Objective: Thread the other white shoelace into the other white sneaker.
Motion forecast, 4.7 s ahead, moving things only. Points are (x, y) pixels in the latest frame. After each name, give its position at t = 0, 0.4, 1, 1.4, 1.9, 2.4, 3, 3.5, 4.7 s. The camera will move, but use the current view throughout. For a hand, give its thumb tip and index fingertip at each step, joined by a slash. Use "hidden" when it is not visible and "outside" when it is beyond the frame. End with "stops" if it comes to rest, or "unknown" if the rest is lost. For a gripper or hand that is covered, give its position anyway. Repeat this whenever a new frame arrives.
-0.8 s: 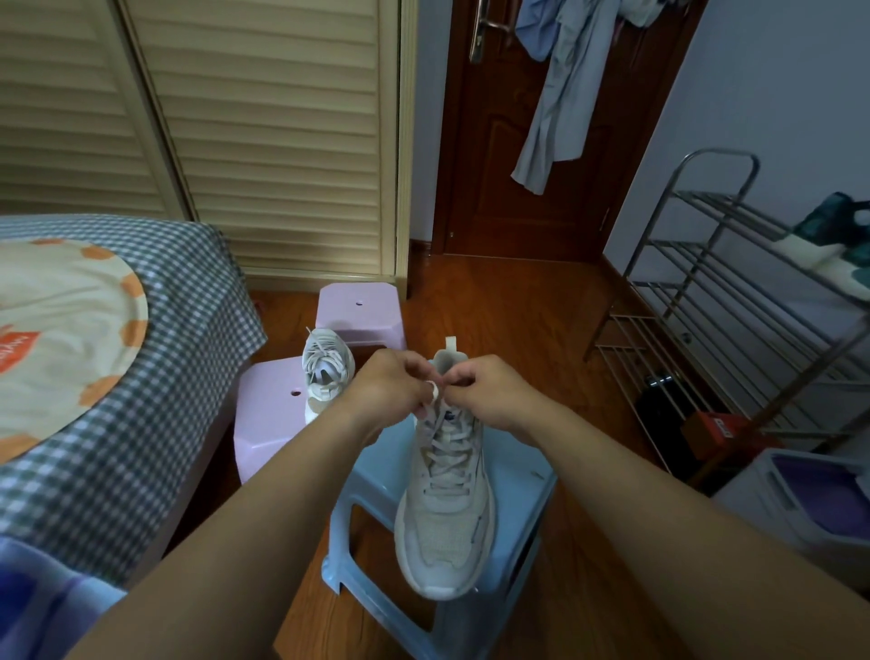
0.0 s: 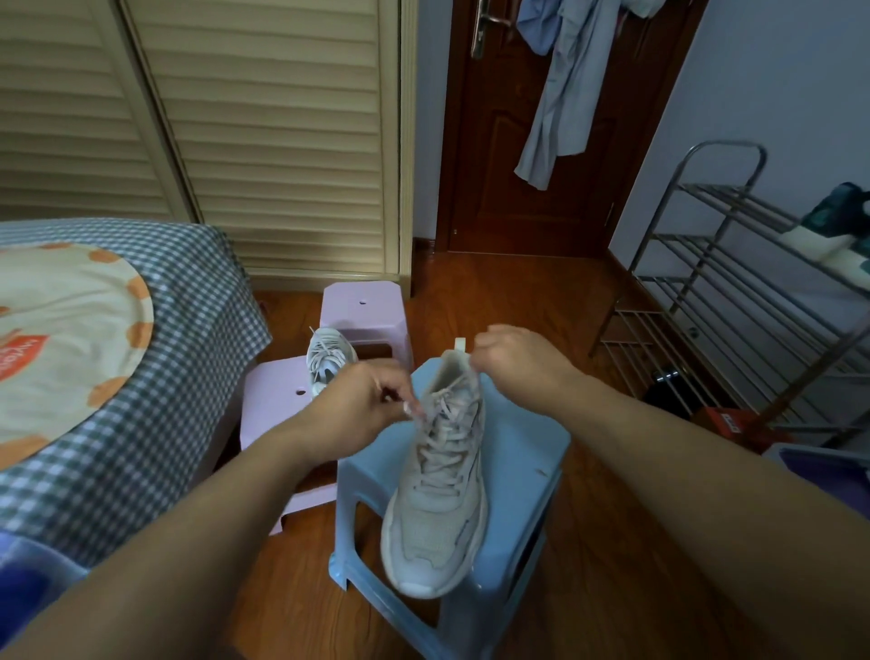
white sneaker: (439, 483) (439, 484) (451, 437) (461, 452) (439, 457) (227, 405) (238, 362) (395, 355) (474, 247)
white sneaker: (329, 359) (329, 359) (329, 359) (329, 359) (329, 359) (329, 359) (315, 360) (487, 362) (527, 264)
white shoelace: (444, 429) (443, 429) (452, 411) (452, 411) (436, 432) (216, 386) (230, 348) (390, 330) (482, 230)
left hand: (424, 406)/(420, 409) (419, 433)/(411, 437) (434, 504)/(439, 417) (424, 490)/(413, 432) (464, 530)/(415, 469) (242, 430)/(218, 421) (251, 384)/(232, 380) (414, 393)/(384, 377) (492, 289)/(482, 266)
right hand: (490, 370)/(476, 376) (480, 364)/(482, 368) (496, 400)/(479, 391) (518, 498)/(502, 437) (489, 543)/(466, 499) (339, 403)/(322, 392) (299, 382)/(320, 372) (491, 413)/(511, 407) (508, 293)/(535, 278)

